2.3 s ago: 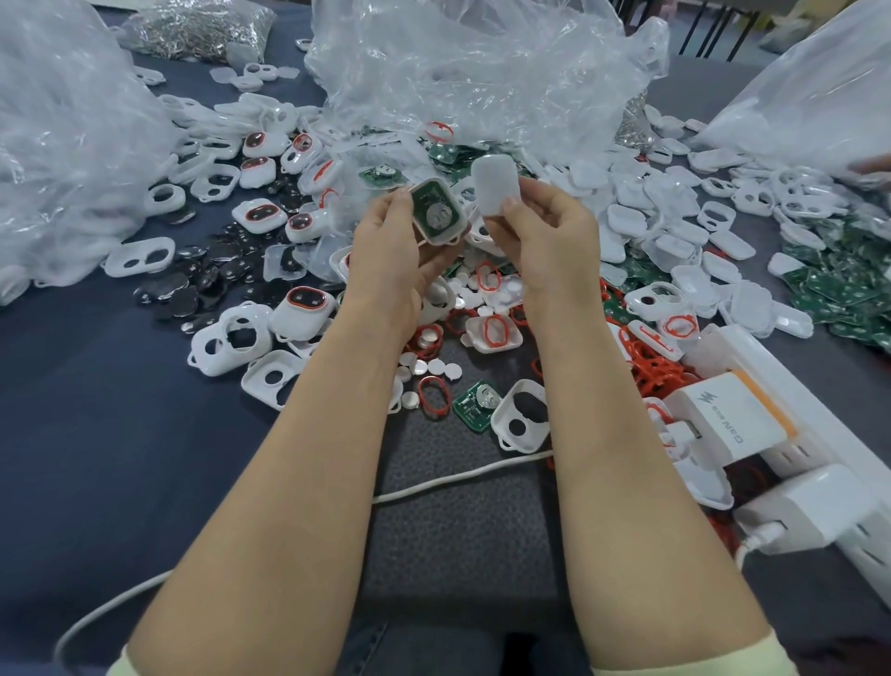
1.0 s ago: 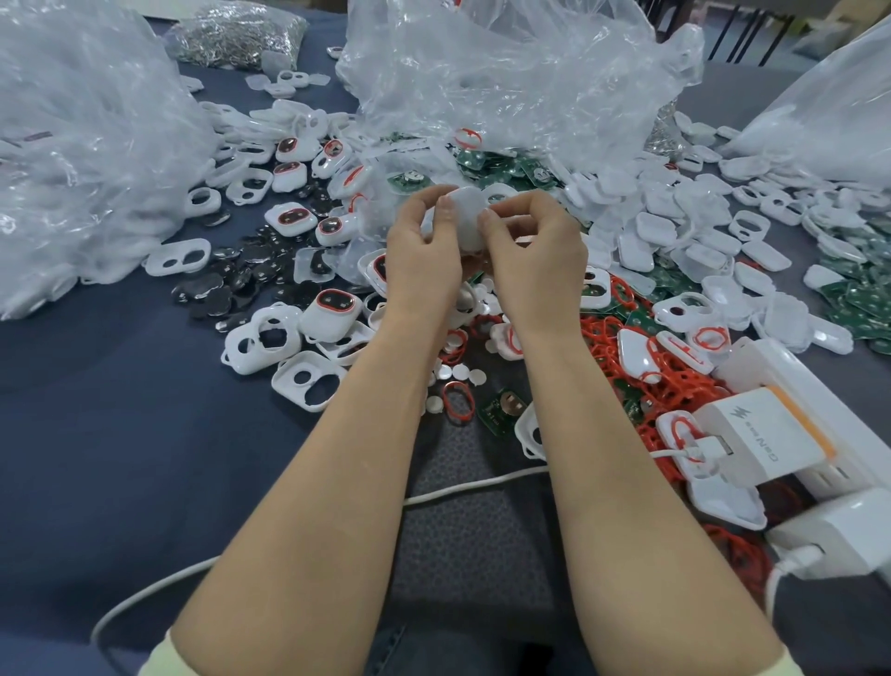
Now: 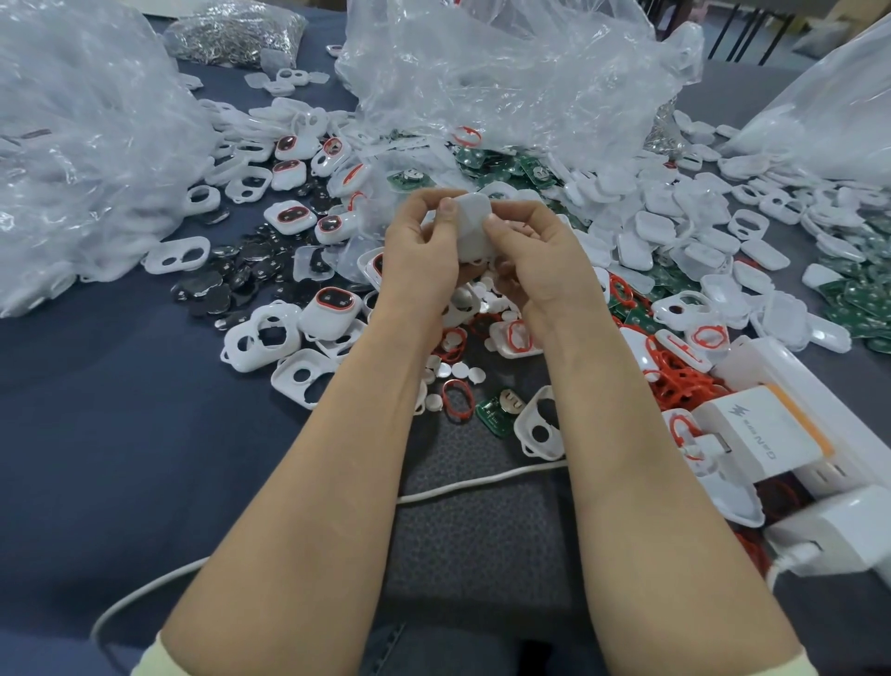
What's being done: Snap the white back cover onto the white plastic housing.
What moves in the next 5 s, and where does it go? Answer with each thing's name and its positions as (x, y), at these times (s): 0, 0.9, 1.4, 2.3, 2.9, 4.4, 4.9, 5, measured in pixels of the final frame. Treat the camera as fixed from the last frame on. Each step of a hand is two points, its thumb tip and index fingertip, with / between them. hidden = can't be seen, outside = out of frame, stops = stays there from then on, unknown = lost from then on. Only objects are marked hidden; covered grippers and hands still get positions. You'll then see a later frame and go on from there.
white remote housing with circuit board: (464, 230) (460, 223) (451, 222) (465, 223) (486, 210) (505, 240) (492, 228) (490, 227)
white back cover: (471, 224) (462, 216) (451, 215) (470, 216) (487, 204) (507, 236) (493, 222) (492, 223)
left hand: (450, 206)/(466, 205) (432, 222)/(447, 205) (426, 213)/(436, 205) (456, 209)/(469, 189) (480, 210)/(476, 217) (490, 226)/(492, 218) (477, 209)/(480, 210) (470, 209)/(474, 208)
right hand: (480, 225)/(483, 216) (456, 228)/(472, 198) (447, 224)/(459, 229) (477, 240)/(469, 233) (481, 224)/(483, 225) (512, 225)/(507, 215) (523, 212)/(494, 216) (528, 207)/(496, 217)

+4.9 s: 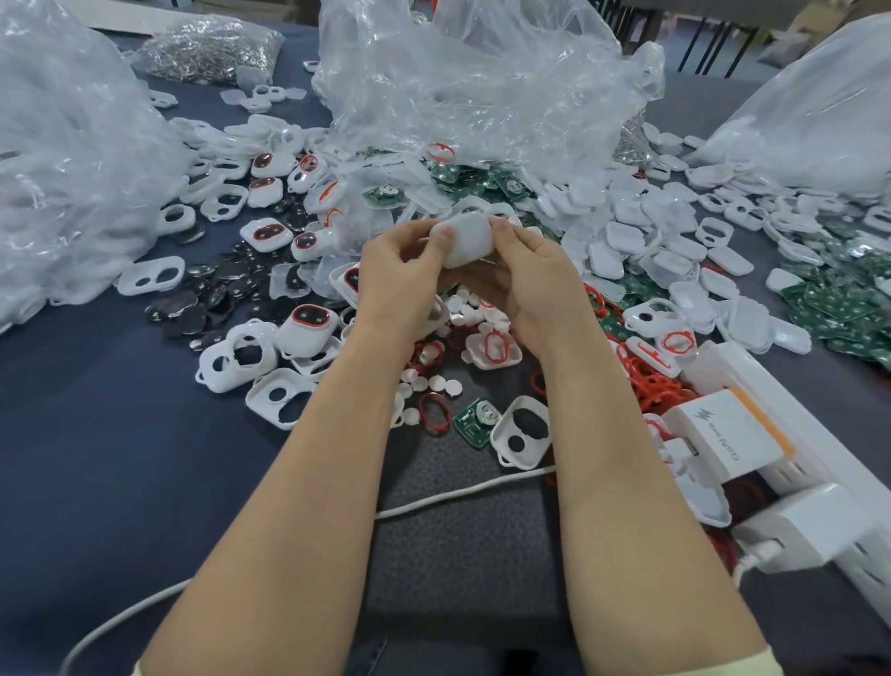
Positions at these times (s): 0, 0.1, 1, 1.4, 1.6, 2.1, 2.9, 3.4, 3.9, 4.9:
white remote housing with circuit board: (464, 243) (461, 241) (468, 233) (457, 233) (466, 247) (460, 232) (463, 228) (481, 242) (481, 272) (482, 248)
white back cover: (464, 237) (463, 237) (470, 228) (458, 229) (468, 243) (462, 228) (469, 221) (482, 238) (481, 268) (482, 245)
left hand: (447, 225)/(451, 225) (441, 225)/(445, 224) (444, 227)/(453, 226) (462, 224)/(461, 226) (449, 234)/(461, 221) (428, 211)/(444, 218) (446, 235)/(447, 232) (449, 238)/(466, 225) (463, 275)/(452, 266) (458, 212)/(470, 254)
right hand: (493, 226)/(465, 230) (498, 221)/(467, 232) (488, 238)/(475, 222) (470, 237)/(460, 216) (476, 236)/(467, 217) (461, 233)/(467, 221) (457, 240)/(467, 231) (492, 242)/(491, 226) (476, 269)/(471, 251) (482, 262)/(469, 233)

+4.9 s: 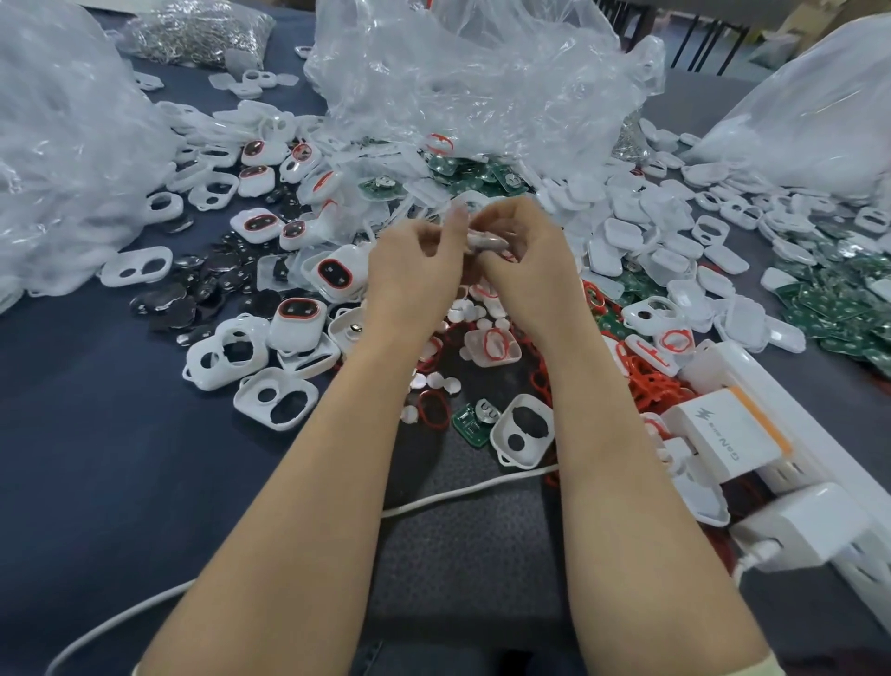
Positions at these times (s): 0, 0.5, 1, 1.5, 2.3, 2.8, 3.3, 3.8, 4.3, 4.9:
white remote housing with circuit board: (483, 241) (472, 234) (474, 235) (471, 226) (468, 224) (469, 225) (469, 232) (481, 237) (476, 264) (482, 273)
white back cover: (483, 238) hidden hidden hidden hidden hidden hidden hidden (476, 262) (482, 270)
left hand: (459, 204)/(470, 248) (448, 229)/(448, 224) (474, 231)/(471, 232) (468, 218)/(457, 208) (462, 226)/(461, 211) (465, 224)/(463, 205) (467, 234)/(470, 217) (449, 236)/(467, 223) (458, 271)/(457, 248) (458, 282)/(456, 265)
right hand: (482, 256)/(470, 225) (475, 249)/(476, 225) (483, 246)/(482, 229) (480, 242)/(479, 229) (475, 244)/(467, 238) (474, 248)/(466, 235) (490, 248)/(464, 227) (504, 237)/(477, 240) (483, 287)/(483, 245) (481, 282)/(488, 264)

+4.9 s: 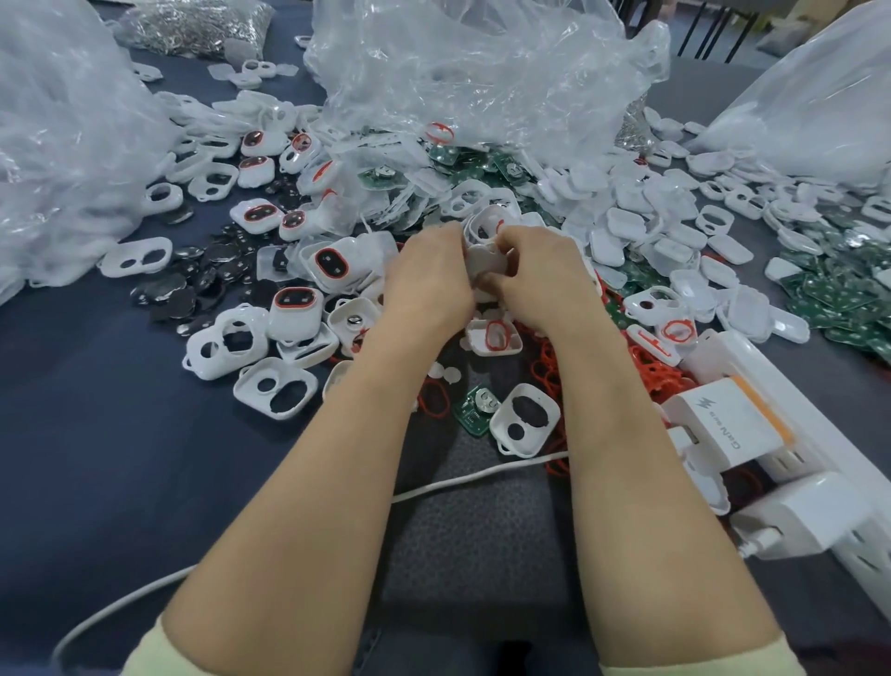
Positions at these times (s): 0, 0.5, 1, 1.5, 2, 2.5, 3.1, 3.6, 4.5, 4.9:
white remote housing with circuit board: (483, 263) (486, 262) (492, 223) (488, 248) (489, 242) (492, 237) (487, 233) (487, 230) (489, 244) (488, 237)
white back cover: (483, 261) (486, 259) (492, 220) hidden hidden hidden hidden hidden hidden hidden
left hand: (459, 272)/(457, 255) (468, 259)/(464, 251) (453, 232)/(469, 217) (455, 237)/(475, 224) (483, 232)/(480, 222) (481, 236)/(481, 222) (472, 232)/(475, 219) (474, 225)/(476, 216) (472, 232)/(480, 217) (470, 232)/(479, 213)
right hand: (483, 272)/(490, 255) (484, 271)/(480, 255) (511, 224)/(508, 219) (502, 232)/(489, 231) (507, 231)/(487, 223) (493, 239)/(489, 234) (478, 236)/(477, 230) (485, 232)/(480, 221) (494, 236)/(477, 231) (489, 230)/(478, 226)

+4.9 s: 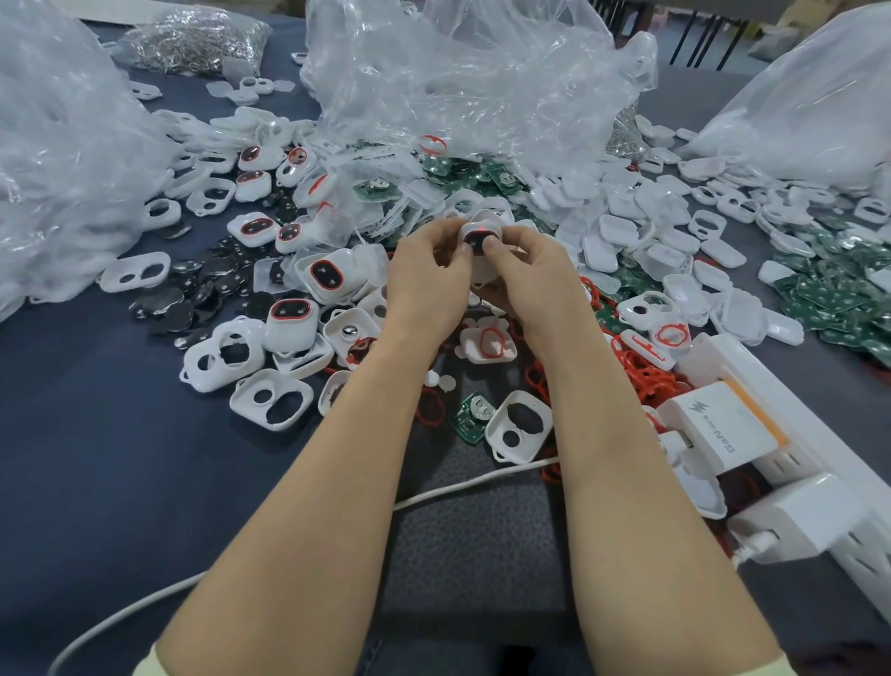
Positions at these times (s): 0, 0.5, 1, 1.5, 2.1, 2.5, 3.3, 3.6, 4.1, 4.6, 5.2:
white remote housing with circuit board: (480, 247) (472, 246) (462, 245) (465, 237) (459, 235) (469, 234) (482, 276) (479, 291) (486, 298) (478, 293) (493, 285)
white back cover: hidden hidden hidden hidden hidden hidden (482, 274) (479, 289) (487, 294) (478, 288) (495, 279)
left hand: (462, 241)/(471, 223) (456, 231)/(459, 219) (467, 236)/(452, 230) (479, 227)/(459, 223) (460, 229)/(461, 222) (459, 232)/(462, 217) (468, 285)/(464, 265) (452, 289)/(476, 260) (456, 295)/(451, 287) (448, 290)/(445, 278) (459, 259)/(448, 278)
right hand: (481, 240)/(470, 235) (487, 239)/(458, 230) (480, 244)/(456, 233) (482, 235)/(452, 224) (466, 257)/(452, 251) (469, 263)/(465, 255) (483, 287)/(487, 268) (476, 275)/(487, 274) (473, 292)/(490, 281) (479, 286)/(481, 266) (489, 279)/(499, 268)

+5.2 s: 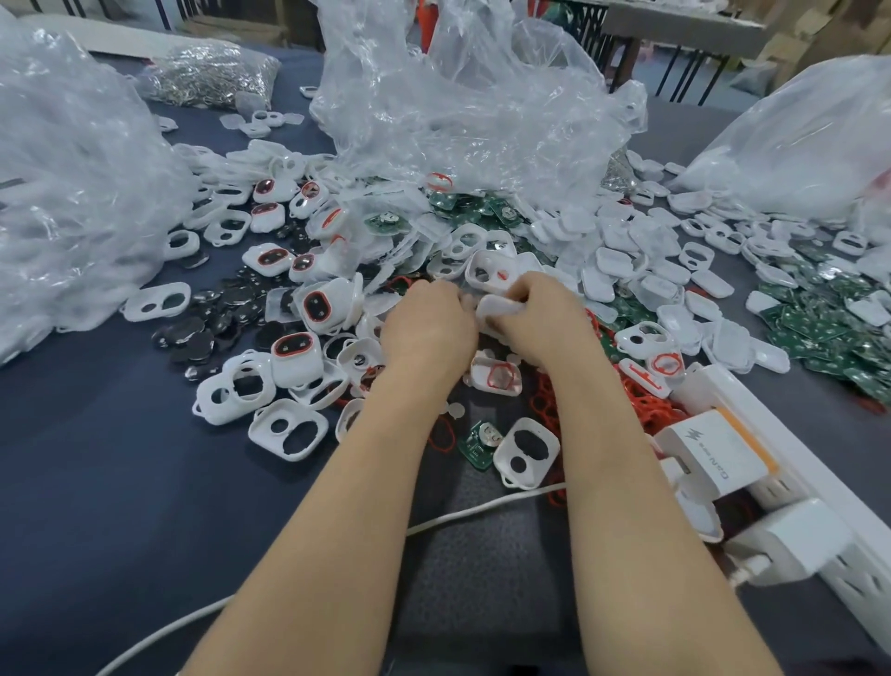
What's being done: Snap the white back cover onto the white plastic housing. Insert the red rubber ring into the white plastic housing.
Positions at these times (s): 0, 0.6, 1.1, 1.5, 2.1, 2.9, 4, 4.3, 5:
white remote housing with circuit board: (497, 314) (345, 219) (269, 199) (264, 191) stops
white remote with red-ringed black button: (269, 259) (271, 257) (273, 254) (248, 213) (271, 223) (322, 227) (250, 231) hidden hidden
white remote with red-ringed black button: (309, 265) (309, 265) (309, 265) (309, 265) hidden hidden (307, 265) (297, 207) (195, 210)
left hand: (465, 289)/(454, 306) (321, 211)/(331, 195) (275, 246)/(248, 246) (242, 198)/(233, 198) (264, 221)/(267, 218) (315, 230)/(313, 229) (249, 224)/(252, 218) (292, 219)/(301, 226) (196, 201)/(196, 205)
right hand: (494, 308)/(502, 298) (349, 214)/(350, 197) (287, 198)/(289, 183) (286, 196)/(287, 192) (285, 233)/(278, 228) (337, 235)/(323, 224) (308, 276)/(322, 261) (292, 222)/(297, 207) (254, 226)/(268, 226)

